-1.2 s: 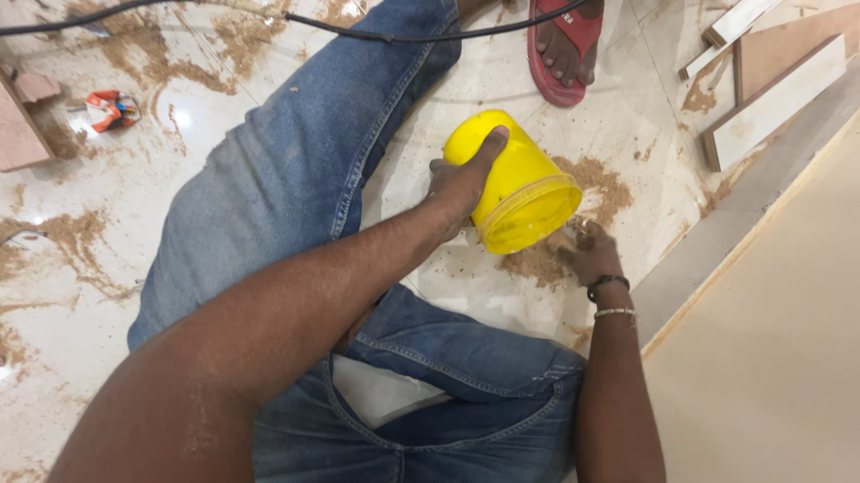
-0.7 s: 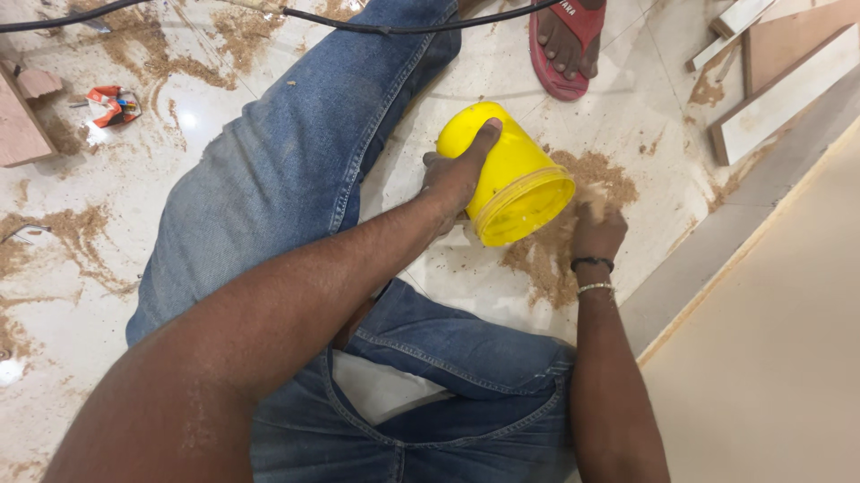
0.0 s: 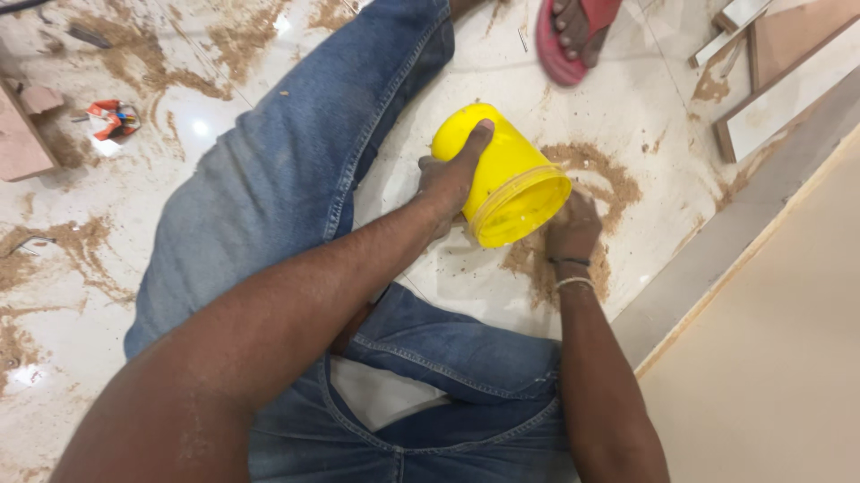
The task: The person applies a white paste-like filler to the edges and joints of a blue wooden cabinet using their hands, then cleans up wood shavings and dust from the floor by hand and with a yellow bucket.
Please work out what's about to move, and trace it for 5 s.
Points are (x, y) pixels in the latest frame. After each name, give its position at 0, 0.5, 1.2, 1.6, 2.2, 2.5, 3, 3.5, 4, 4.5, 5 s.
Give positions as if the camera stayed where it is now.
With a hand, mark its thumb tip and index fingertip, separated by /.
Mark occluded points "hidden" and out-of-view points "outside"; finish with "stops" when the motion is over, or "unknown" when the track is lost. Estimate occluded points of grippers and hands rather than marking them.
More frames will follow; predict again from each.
yellow plastic bucket: (501, 174) (505, 162) (500, 168) (500, 169) (507, 171) (513, 168) (514, 158) (505, 139) (460, 146) (487, 157) (480, 164)
pile of brown sawdust mixed with paste: (562, 231) (571, 230) (561, 232) (566, 231) (563, 233) (571, 235) (563, 248) (573, 244) (582, 233) (568, 232) (559, 229)
left hand: (487, 127)/(442, 163) (490, 115)/(448, 152) (486, 121)/(442, 156) (485, 123)/(442, 157) (491, 121)/(445, 158) (494, 120)/(450, 157) (504, 105)/(447, 145) (489, 84)/(425, 129) (437, 87)/(390, 137) (460, 110)/(443, 153) (454, 114)/(453, 154)
right hand: (554, 210)/(568, 194) (636, 197)/(606, 195) (592, 205)/(589, 196) (609, 187)/(608, 196) (573, 208)/(581, 201) (606, 203)/(603, 199) (565, 255)/(593, 235) (646, 256)/(664, 237) (588, 263)/(611, 256) (585, 214)/(603, 208) (546, 177)/(562, 153)

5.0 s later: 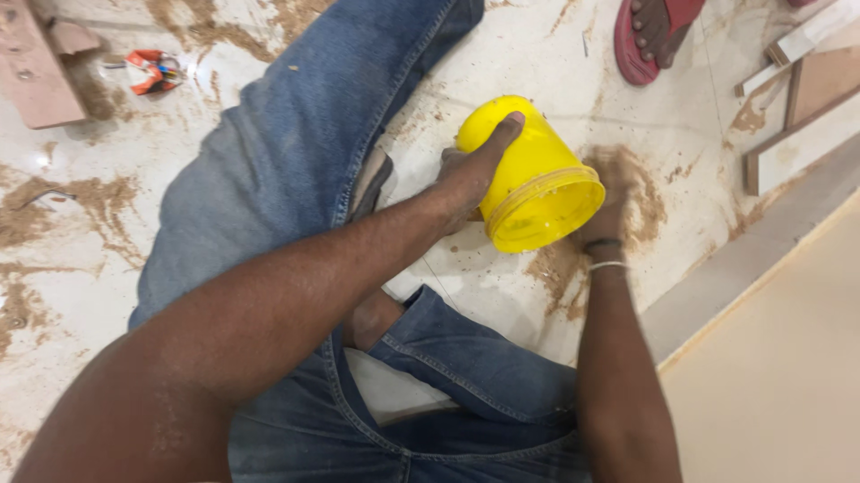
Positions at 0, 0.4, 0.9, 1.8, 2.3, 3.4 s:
left hand: (520, 120)/(500, 156) (519, 125)/(484, 158) (525, 130)/(508, 160) (516, 128)/(494, 157) (511, 129)/(501, 158) (492, 111)/(537, 145)
right hand: (577, 188)/(597, 166) (610, 221)/(615, 220) (577, 258)/(618, 233) (659, 236)/(640, 236) (625, 236)/(620, 229) (623, 234)/(619, 227)

